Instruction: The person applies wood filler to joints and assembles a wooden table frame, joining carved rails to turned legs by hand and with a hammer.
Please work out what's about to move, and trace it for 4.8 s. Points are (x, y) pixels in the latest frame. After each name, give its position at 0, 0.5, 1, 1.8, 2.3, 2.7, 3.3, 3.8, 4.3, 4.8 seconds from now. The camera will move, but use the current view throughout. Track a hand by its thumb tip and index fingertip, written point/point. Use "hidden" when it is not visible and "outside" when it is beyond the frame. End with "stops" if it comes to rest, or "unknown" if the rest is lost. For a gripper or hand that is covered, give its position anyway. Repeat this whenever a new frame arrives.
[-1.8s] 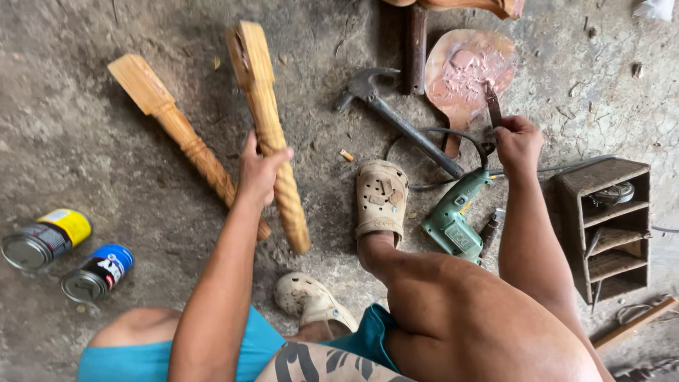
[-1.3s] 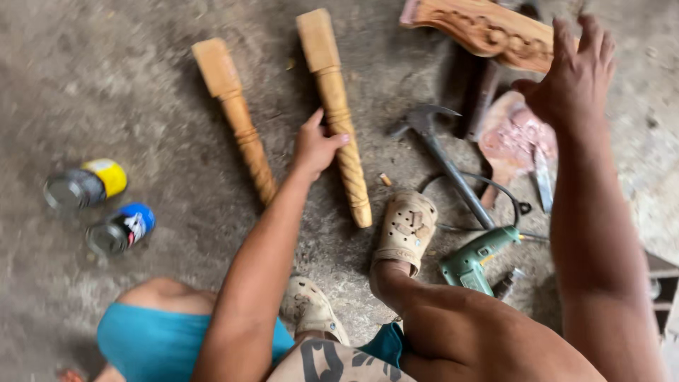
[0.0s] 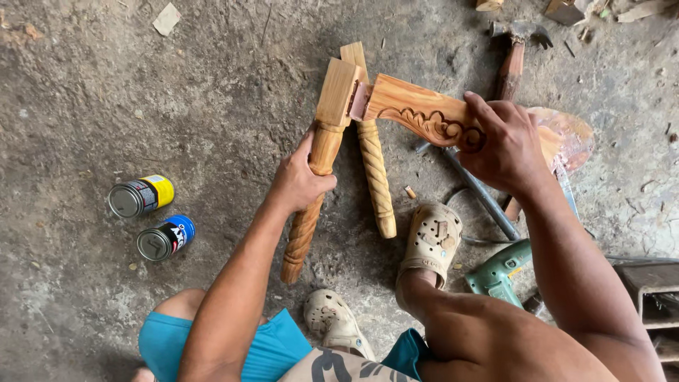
pale turned wooden leg: (370, 143) (370, 143) (370, 143) (370, 143) (370, 143) (372, 141) (431, 107) (435, 115) (396, 107) (318, 145)
darker turned wooden leg: (318, 170) (324, 174) (318, 190) (298, 189) (307, 189) (227, 173) (200, 193) (211, 185) (150, 161) (233, 75)
carved wooden rail: (451, 122) (455, 136) (448, 135) (427, 151) (430, 123) (288, 38) (270, 61) (289, 56) (267, 26) (361, 57)
left hand: (331, 176)/(315, 118) (334, 180)/(320, 121) (324, 194)/(304, 130) (317, 187)/(294, 110) (323, 176)/(290, 120) (242, 151)/(204, 120) (213, 174)/(188, 145) (226, 163)/(200, 135) (182, 144)/(113, 81) (260, 85)/outside
right hand: (468, 148)/(468, 94) (465, 170)/(472, 112) (464, 158)/(457, 110) (442, 177)/(438, 127) (437, 132)/(426, 86) (362, 173)/(387, 129) (426, 151)/(428, 121) (427, 160)/(429, 126) (381, 152)/(391, 121) (336, 153)/(338, 147)

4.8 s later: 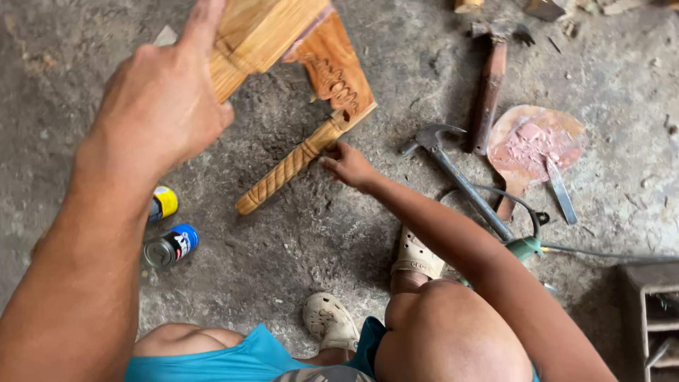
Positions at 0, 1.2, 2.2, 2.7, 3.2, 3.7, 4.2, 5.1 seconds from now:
pale turned wooden leg: (306, 155) (321, 160) (317, 158) (313, 153) (287, 167) (292, 175) (323, 157) (332, 149)
darker turned wooden leg: (196, 101) (214, 149) (196, 157) (212, 135) (207, 153) (202, 156) (120, 92) (138, 140)
carved wooden rail: (334, 69) (351, 101) (345, 110) (349, 100) (346, 110) (338, 116) (267, 53) (259, 66)
wooden-handled claw hammer: (490, 85) (498, 82) (508, 74) (524, 65) (482, 66) (427, 71) (492, 126) (339, 35)
left hand: (221, 108)/outside (245, 146)/(226, 101) (234, 148)/(215, 107) (243, 126)/(231, 79) (228, 119)/(234, 93) (222, 125)/(225, 86) (151, 88)/(140, 49) (163, 122)/(143, 94)
right hand: (323, 161)/(326, 155) (476, 120)/(493, 81) (462, 107)/(496, 15) (483, 144)/(491, 46) (491, 119)/(459, 5) (483, 114)/(445, 5) (473, 146)/(485, 98) (347, 66)/outside

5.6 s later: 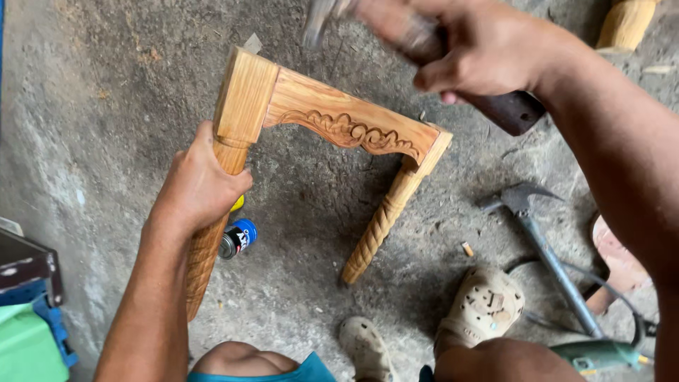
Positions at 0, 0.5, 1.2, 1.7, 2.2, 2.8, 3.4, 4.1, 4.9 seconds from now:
pale turned wooden leg: (398, 202) (373, 228) (368, 296) (382, 257) (411, 226) (412, 229) (444, 188) (444, 201) (440, 197)
darker turned wooden leg: (223, 180) (244, 182) (290, 261) (238, 162) (265, 209) (298, 206) (293, 192) (293, 190) (294, 181)
carved wooden rail: (355, 120) (370, 144) (421, 231) (374, 142) (341, 151) (369, 161) (353, 122) (360, 126) (359, 119)
wooden-handled claw hammer: (419, 42) (461, 109) (535, 271) (589, 216) (606, 137) (584, 126) stops
left hand: (249, 174)/(222, 134) (266, 182)/(242, 147) (312, 246)/(305, 217) (259, 167)/(250, 121) (278, 198)/(276, 188) (309, 196)/(284, 164) (302, 175)/(272, 141) (305, 155)/(294, 139) (420, 144)/(416, 105)
right hand: (423, 94)/(387, 22) (453, 160)/(441, 62) (627, 339)/(566, 225) (558, 241)/(604, 168) (584, 171)/(602, 127) (440, 201)/(463, 190) (445, 130)/(461, 120) (456, 146)/(470, 145) (453, 156)/(460, 110)

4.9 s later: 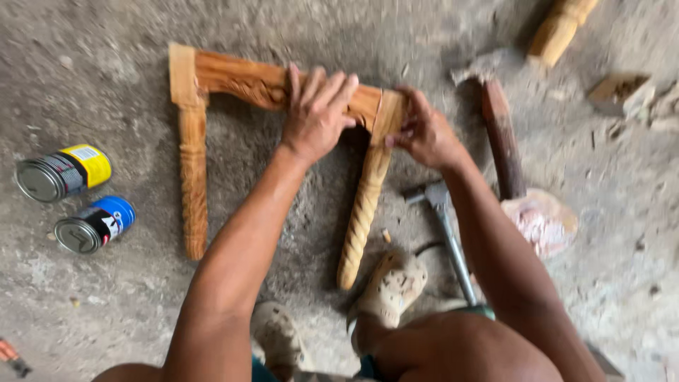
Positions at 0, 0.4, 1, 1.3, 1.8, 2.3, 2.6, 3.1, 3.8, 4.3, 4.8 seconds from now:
darker turned wooden leg: (192, 149) (192, 149) (192, 149) (192, 149) (192, 149) (192, 149) (192, 149) (192, 149) (192, 149) (189, 160) (194, 127)
carved wooden rail: (284, 87) (288, 95) (292, 96) (285, 85) (288, 91) (292, 95) (288, 93) (289, 92) (289, 92) (293, 99) (298, 96)
left hand: (352, 126)/(353, 82) (354, 123)/(353, 80) (366, 146)/(327, 82) (388, 149)/(340, 80) (390, 146)/(349, 80) (388, 150)/(351, 82) (387, 149)/(350, 83) (385, 148)/(349, 81) (383, 149)/(349, 82) (383, 146)/(349, 77) (380, 147)/(352, 76)
right hand: (386, 144)/(397, 95) (383, 142)/(393, 93) (386, 143)/(406, 93) (391, 144)/(402, 98) (390, 140)/(404, 99) (394, 142)/(406, 98) (391, 143)/(406, 97) (388, 142)/(404, 97) (385, 144)/(403, 96) (417, 187)/(432, 158) (535, 284)/(542, 288)

